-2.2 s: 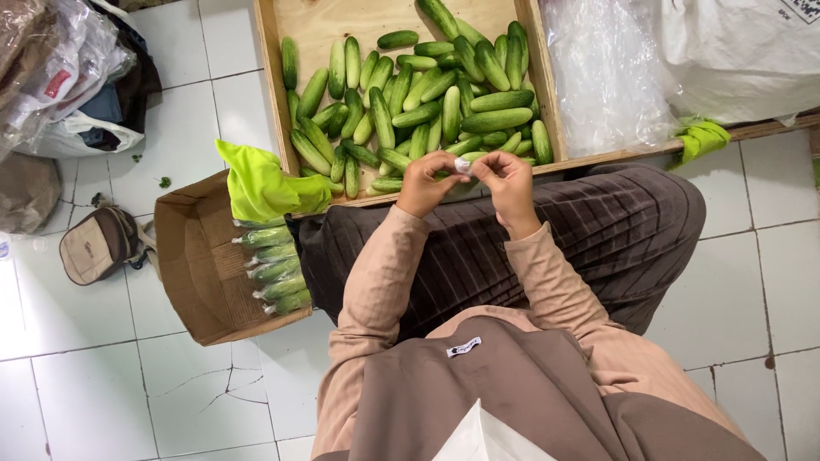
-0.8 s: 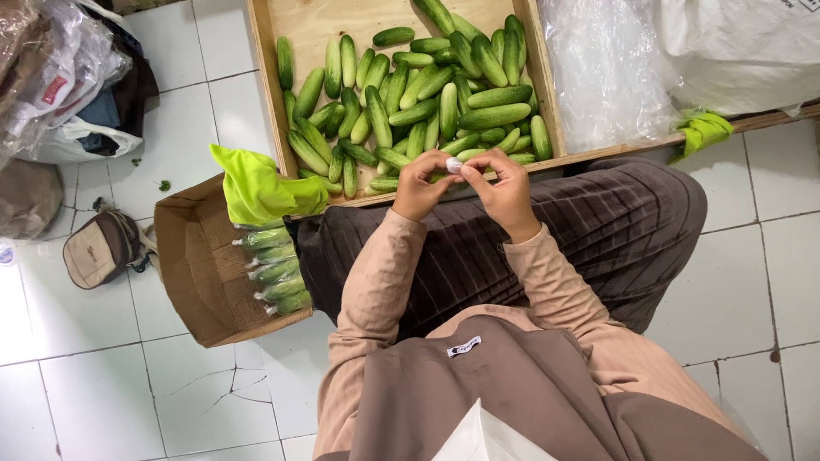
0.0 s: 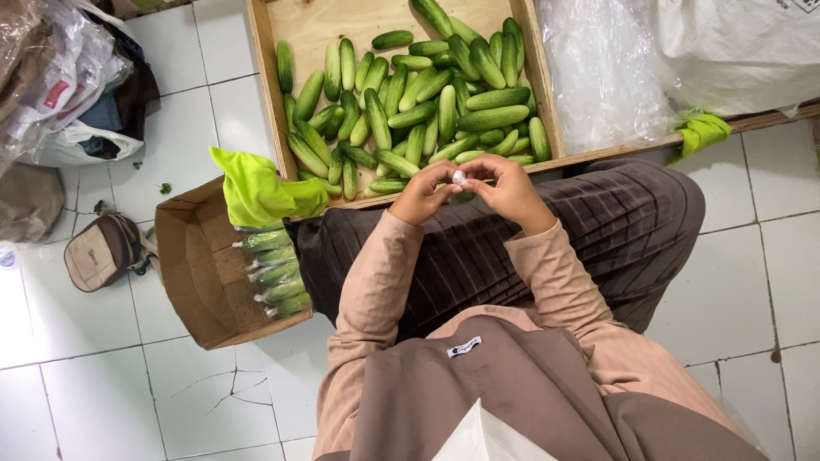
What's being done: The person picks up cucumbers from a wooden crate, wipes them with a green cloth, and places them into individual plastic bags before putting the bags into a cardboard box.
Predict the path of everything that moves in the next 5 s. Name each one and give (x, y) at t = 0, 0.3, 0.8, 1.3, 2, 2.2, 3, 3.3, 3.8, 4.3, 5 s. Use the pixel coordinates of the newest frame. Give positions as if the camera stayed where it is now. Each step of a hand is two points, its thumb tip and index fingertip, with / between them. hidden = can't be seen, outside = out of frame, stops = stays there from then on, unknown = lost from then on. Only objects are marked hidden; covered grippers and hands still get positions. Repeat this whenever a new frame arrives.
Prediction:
cucumber in knotted plastic bag: (461, 193) (464, 196) (458, 196) (451, 202) (450, 208) (455, 202) (453, 198) (457, 201) (457, 201) (443, 211) (444, 211)
left hand: (462, 185)/(460, 183) (464, 188)/(464, 184) (462, 179)/(461, 173) (447, 171)/(451, 164) (456, 181)/(452, 171) (457, 178)/(459, 169) (461, 174)/(452, 164) (468, 176)/(467, 173) (472, 187)/(469, 167) (461, 181)/(457, 172) (463, 175)/(459, 169)
right hand: (459, 182)/(457, 168) (462, 186)/(464, 179) (456, 177)/(465, 181) (449, 179)/(453, 177) (455, 176)/(454, 174) (461, 169)/(458, 174) (472, 160)/(470, 165) (473, 158)/(474, 164) (476, 156)/(475, 166) (469, 162)/(466, 168) (471, 159)/(468, 167)

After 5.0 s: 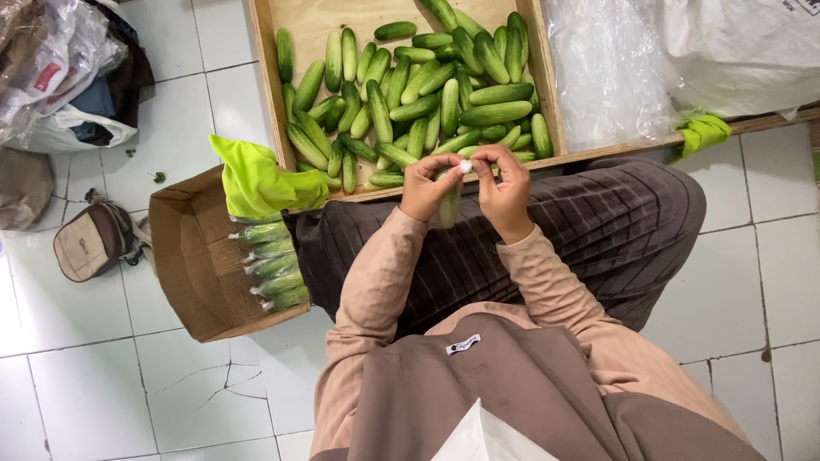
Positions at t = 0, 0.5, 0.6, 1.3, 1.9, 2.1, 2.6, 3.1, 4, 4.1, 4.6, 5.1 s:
cucumber in knotted plastic bag: (448, 205) (451, 207) (448, 199) (334, 238) (231, 214) (235, 206) (241, 198) (241, 198) (241, 198) (241, 198) hidden hidden
lime green cloth: (263, 182) (263, 182) (263, 182) (263, 182) (263, 182) (263, 182) (263, 182) (242, 155) (418, 129) (445, 150) (457, 167) (466, 164)
left hand: (466, 169)/(462, 163) (463, 168)/(458, 165) (442, 154)/(440, 157) (292, 223)/(296, 214) (307, 233)/(287, 221) (305, 232)/(284, 220) (304, 234)/(286, 223) (293, 238)/(273, 224) (335, 193)/(332, 181) (362, 153)/(360, 142) (383, 135)/(373, 134) (371, 112)/(358, 106)
right hand: (476, 153)/(473, 161) (480, 150)/(474, 153) (471, 155)/(465, 140) (347, 253)/(341, 226) (261, 214)/(247, 194) (259, 194)/(250, 186) (263, 216)/(270, 217) (224, 213)/(189, 197) (414, 117)/(427, 124) (450, 124)/(459, 122) (454, 164)/(465, 157) (467, 148)/(477, 162)

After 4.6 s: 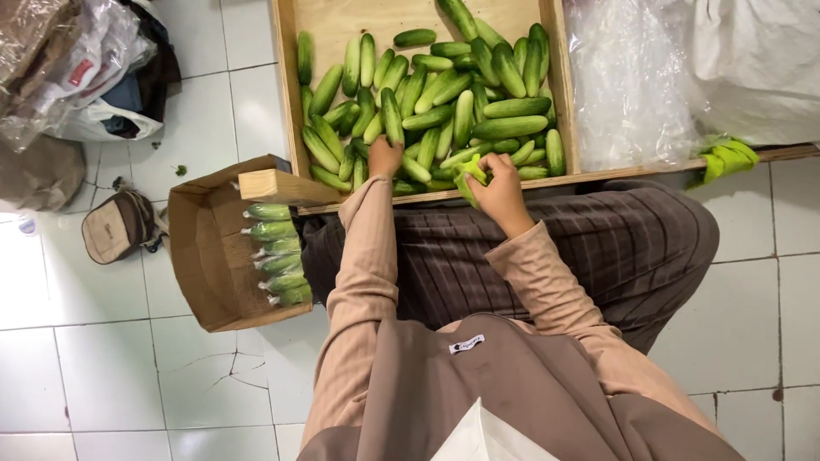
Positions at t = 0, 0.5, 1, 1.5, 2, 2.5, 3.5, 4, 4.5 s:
lime green cloth: (471, 178) (479, 177) (494, 168) (462, 162) (453, 194) (465, 182) (477, 166) (495, 168) (475, 176)
pale green cucumber: (392, 117) (390, 112) (431, 176) (440, 182) (448, 194) (461, 193) (469, 190) (497, 159) (490, 155)
left hand: (400, 140)/(391, 138) (388, 119)/(376, 112) (408, 156)/(429, 148) (423, 157)/(443, 155) (443, 165)/(459, 182) (456, 167)/(467, 183) (467, 176)/(479, 194) (478, 183)/(482, 197) (472, 172)/(492, 191)
right hand: (467, 177)/(479, 170) (481, 163)/(490, 178) (505, 164)/(508, 167) (433, 191)/(444, 188) (437, 179)/(444, 163) (466, 155)/(448, 150) (468, 160)/(474, 143) (520, 137)/(501, 137) (513, 154)/(497, 165)

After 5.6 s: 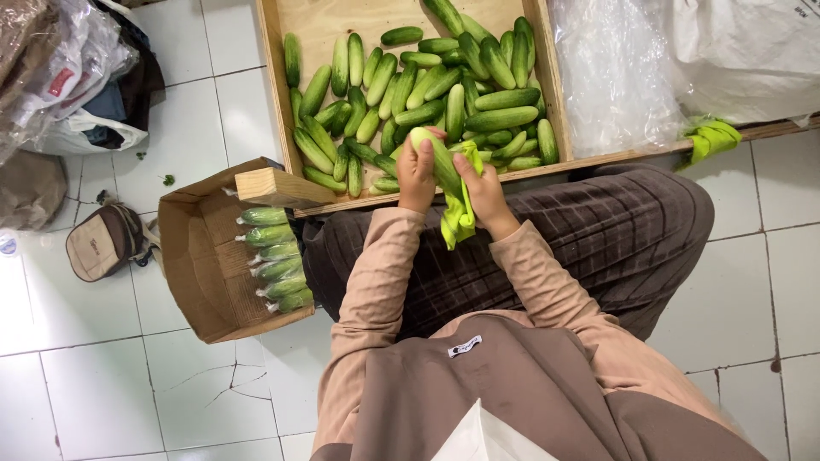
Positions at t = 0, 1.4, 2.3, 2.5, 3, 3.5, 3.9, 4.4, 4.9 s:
lime green cloth: (461, 199) (436, 166) (436, 170) (452, 162) (447, 175) (447, 178) (439, 191) (452, 178) (444, 182)
pale green cucumber: (436, 159) (446, 176) (436, 167) (438, 175) (450, 168) (448, 165) (431, 151) (422, 142) (412, 144)
left hand: (427, 140)/(442, 139) (428, 147)/(440, 163) (407, 146)/(432, 149) (414, 143)/(431, 145) (427, 143)/(453, 137) (432, 140)/(455, 132) (409, 137)/(430, 125) (396, 132)/(408, 125) (377, 130)/(395, 118)
right hand: (450, 146)/(456, 182) (433, 156)/(445, 124) (437, 152)/(429, 168) (446, 153)/(441, 170) (445, 147)/(439, 162) (433, 167)/(436, 153) (425, 174)/(428, 171) (463, 152)/(460, 179) (448, 166)/(447, 185)

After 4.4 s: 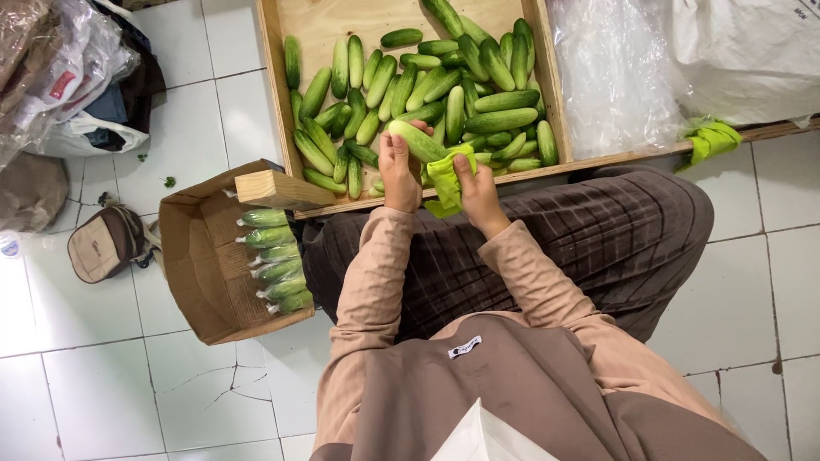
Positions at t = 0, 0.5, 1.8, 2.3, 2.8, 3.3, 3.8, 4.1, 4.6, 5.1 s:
lime green cloth: (450, 181) (442, 184) (469, 179) (488, 158) (437, 171) (456, 186) (439, 189) (436, 203) (436, 190) (438, 161)
pale green cucumber: (419, 145) (410, 147) (460, 170) (436, 169) (435, 174) (451, 189) (431, 167) (416, 165) (402, 163) (392, 152)
left hand: (393, 135)/(405, 128) (374, 133)/(392, 121) (465, 164)/(474, 156) (431, 151)/(449, 154) (423, 141)/(415, 140) (442, 145)/(459, 147) (413, 144)/(435, 144) (385, 144)/(411, 145) (362, 144)/(390, 143) (352, 139)/(373, 127)
right hand: (461, 155)/(458, 181) (445, 168)/(444, 187) (476, 140)/(476, 155) (498, 125)/(475, 131) (430, 164)/(442, 144) (458, 151)/(454, 179) (429, 168)/(431, 180) (417, 182)/(419, 177) (442, 152)/(437, 187) (443, 133)/(443, 162)

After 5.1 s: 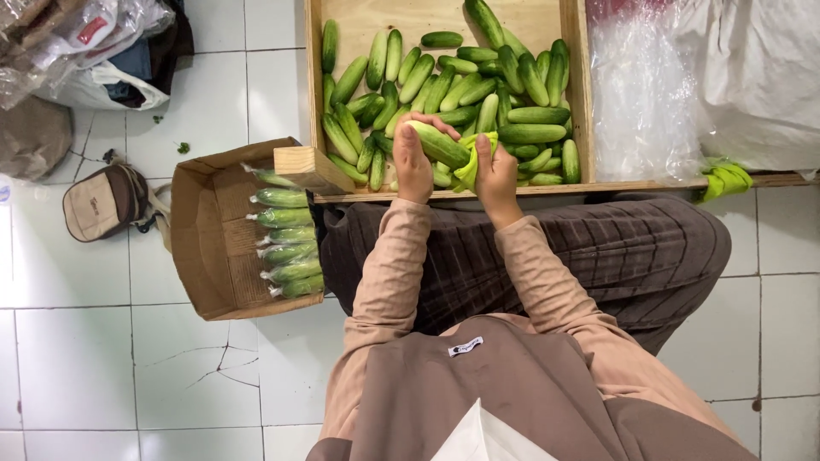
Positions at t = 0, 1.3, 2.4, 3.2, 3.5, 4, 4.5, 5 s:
lime green cloth: (474, 161) (302, 172) (312, 170) stops
pale green cucumber: (437, 145) (254, 197) (585, 179) (576, 179) (604, 179) (618, 184) (640, 175) (621, 141)
clear plastic bag: hidden hidden hidden hidden (602, 149) (597, 152) (562, 193) (534, 198)
left hand: (400, 125)/(421, 118) (275, 174)/(259, 189) (577, 129)/(573, 140) (593, 155)/(598, 144) (613, 143)/(608, 132) (589, 130)/(587, 138) (536, 193)/(523, 198) (494, 206)/(489, 182)
right hand: (485, 135)/(477, 164) (306, 149)/(306, 131) (599, 176)/(574, 188) (597, 174)/(573, 181) (622, 172)/(594, 180) (617, 172)/(611, 173) (653, 185)/(620, 166) (575, 160)/(596, 148)

